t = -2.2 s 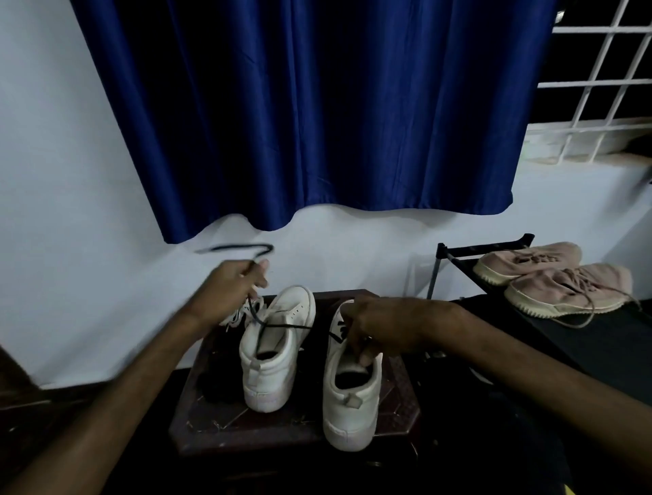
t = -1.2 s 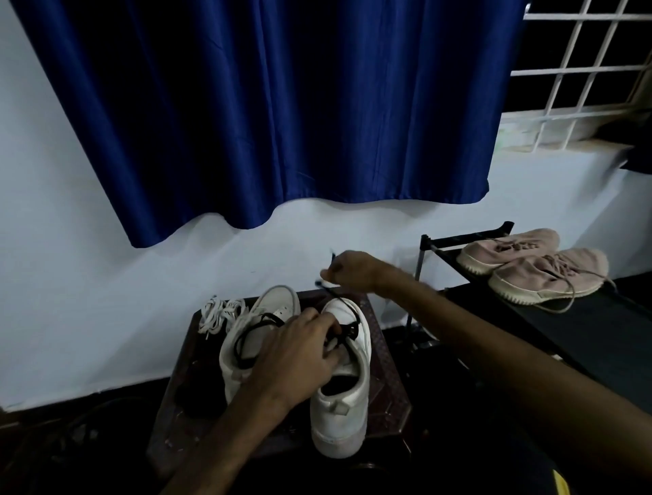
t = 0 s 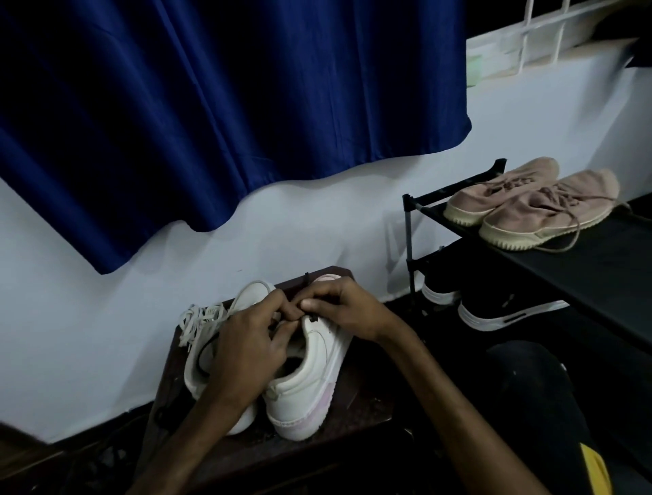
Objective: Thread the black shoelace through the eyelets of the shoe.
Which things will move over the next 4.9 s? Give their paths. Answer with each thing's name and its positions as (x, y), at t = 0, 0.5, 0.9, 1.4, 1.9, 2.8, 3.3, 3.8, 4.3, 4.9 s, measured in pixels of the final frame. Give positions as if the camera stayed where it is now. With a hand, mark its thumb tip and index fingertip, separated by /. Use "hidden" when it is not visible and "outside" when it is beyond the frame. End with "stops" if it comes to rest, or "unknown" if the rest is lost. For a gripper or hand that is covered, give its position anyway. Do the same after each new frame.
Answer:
black shoelace: (310, 314) (311, 309) (302, 310) (320, 311) (298, 309) (284, 303) (307, 307) (296, 307) (309, 311) (308, 307)
white sneaker with black lace: (311, 365) (317, 363) (317, 358) (325, 361) (303, 354) stops
left hand: (294, 322)/(293, 320) (305, 318)/(302, 315) (276, 310)/(283, 298) (312, 316)/(311, 314) (265, 288)/(270, 284) (217, 266)/(220, 270) (295, 315)/(298, 312) (246, 287)/(254, 281) (293, 308)/(291, 309) (287, 308)/(296, 308)
right hand: (303, 300)/(294, 300) (320, 303)/(306, 299) (321, 314)/(312, 308) (326, 315)/(314, 308) (319, 319)/(305, 302) (320, 313)/(310, 302) (318, 317)/(306, 305) stops

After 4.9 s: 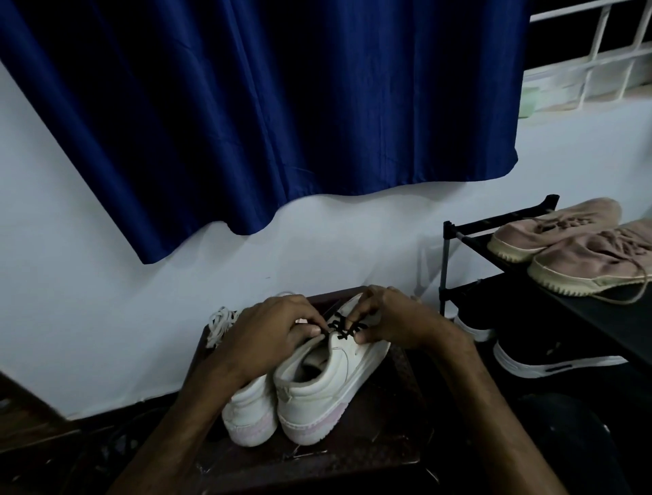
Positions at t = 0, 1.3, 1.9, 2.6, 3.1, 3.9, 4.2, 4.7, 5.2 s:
black shoelace: (341, 328) (329, 327) (311, 337) (297, 332) (326, 331) (339, 323) (309, 337) stops
white sneaker with black lace: (328, 374) (328, 384) (326, 390) (326, 383) (328, 385) (323, 384) (323, 388) (322, 385) (321, 390)
left hand: (320, 326)/(330, 327) (317, 327)/(310, 333) (301, 329)/(303, 340) (313, 344)/(316, 321) (327, 375)/(324, 320) (323, 378)/(318, 324) (323, 376)/(319, 319) stops
right hand: (349, 343)/(337, 328) (335, 326)/(339, 318) (330, 352)/(327, 342) (307, 332)/(315, 331) (341, 323)/(333, 325) (357, 288)/(345, 283) (321, 343)/(321, 340) (324, 337)/(313, 317) (325, 336)/(321, 328)

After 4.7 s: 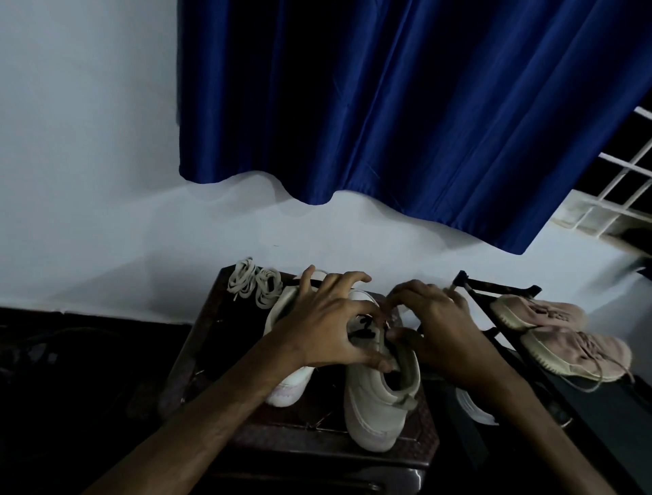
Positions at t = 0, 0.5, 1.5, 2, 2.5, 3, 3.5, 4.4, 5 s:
black shoelace: (367, 324) (366, 326) (394, 324) (366, 331) (384, 303) (376, 334) (393, 336) (375, 321) (383, 326)
white sneaker with black lace: (379, 374) (376, 378) (381, 378) (380, 377) (380, 376) (365, 377) (369, 379) (376, 372) (370, 377)
left hand: (393, 366)/(384, 313) (388, 368)/(380, 313) (393, 369)/(385, 320) (394, 366)/(388, 313) (385, 351)/(372, 325) (381, 346)/(380, 327) (382, 339)/(385, 333) (374, 338)/(356, 326) (391, 324)/(391, 319)
right hand: (388, 332)/(380, 309) (385, 331)/(383, 322) (425, 298)/(431, 294) (389, 333)/(387, 324) (392, 244)/(392, 246) (394, 295)/(390, 293) (394, 333)/(389, 323) (383, 332)/(381, 322) (384, 322)/(378, 316)

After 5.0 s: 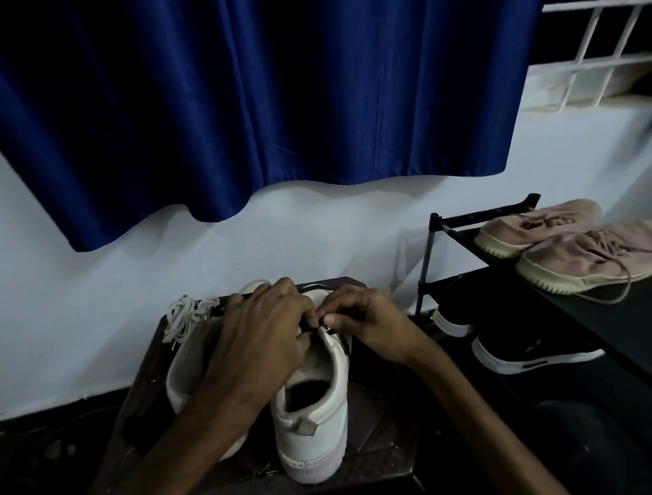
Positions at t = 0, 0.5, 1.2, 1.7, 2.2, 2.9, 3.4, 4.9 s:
black shoelace: (318, 325) (305, 315) (314, 316) (329, 319) (327, 322) (296, 304) (323, 321) (299, 306)
white sneaker with black lace: (314, 390) (305, 380) (302, 380) (303, 377) (304, 376) (297, 371) stops
left hand: (320, 321)/(320, 314) (275, 299)/(271, 302) (305, 294)/(303, 297) (317, 316)/(336, 317) (320, 313)/(330, 312) (275, 247)/(261, 253) (321, 322)/(322, 316) (277, 272)/(290, 266)

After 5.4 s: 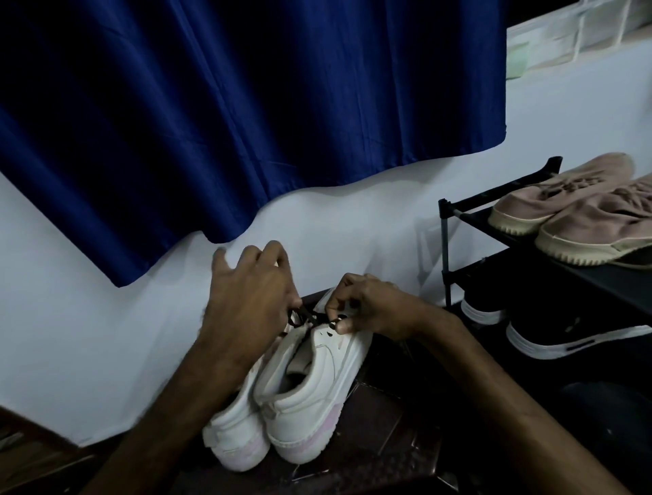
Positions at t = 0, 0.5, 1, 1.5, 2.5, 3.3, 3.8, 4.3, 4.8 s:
black shoelace: (312, 318) (314, 320) (303, 328) (295, 331) (292, 335) (306, 329) (292, 332) (299, 339) (303, 335)
white sneaker with black lace: (314, 380) (314, 380) (327, 391) (327, 381) (309, 387) (315, 385) stops
left hand: (297, 291)/(294, 281) (294, 310)/(282, 305) (303, 349)/(296, 350) (342, 418)/(314, 349) (323, 405)/(320, 376) (330, 408)/(323, 375) (325, 402)/(324, 367) (328, 403)/(324, 379) (325, 401)/(325, 378)
right hand: (333, 332)/(328, 320) (317, 306)/(323, 301) (328, 341)/(317, 329) (337, 337)/(319, 334) (333, 307)/(323, 313) (328, 289)/(324, 274) (325, 331)/(304, 326) (353, 331)/(348, 330) (327, 337)/(333, 332)

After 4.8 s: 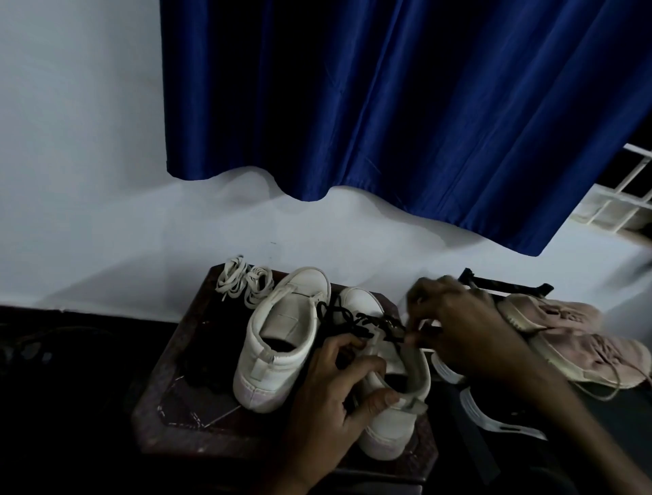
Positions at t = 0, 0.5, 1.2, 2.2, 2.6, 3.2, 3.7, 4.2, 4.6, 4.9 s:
black shoelace: (372, 322) (364, 315) (353, 319) (359, 320) (369, 319) (348, 280) (371, 315) (378, 319) (387, 321) (393, 323)
left hand: (399, 388)/(389, 368) (398, 388)/(388, 366) (400, 387)/(391, 361) (407, 390)/(389, 368) (400, 388)/(384, 369) (396, 386)/(387, 372) (392, 378)/(387, 373) (377, 326)/(366, 316) (390, 322)/(373, 302) (398, 321)/(398, 307)
right hand: (399, 335)/(402, 334) (383, 335)/(365, 290) (382, 350)/(382, 333) (388, 335)/(383, 333) (400, 313)/(397, 311) (314, 198)/(316, 199) (377, 296)/(376, 294) (384, 320)/(386, 317) (420, 309)/(419, 312) (418, 315)/(414, 328)

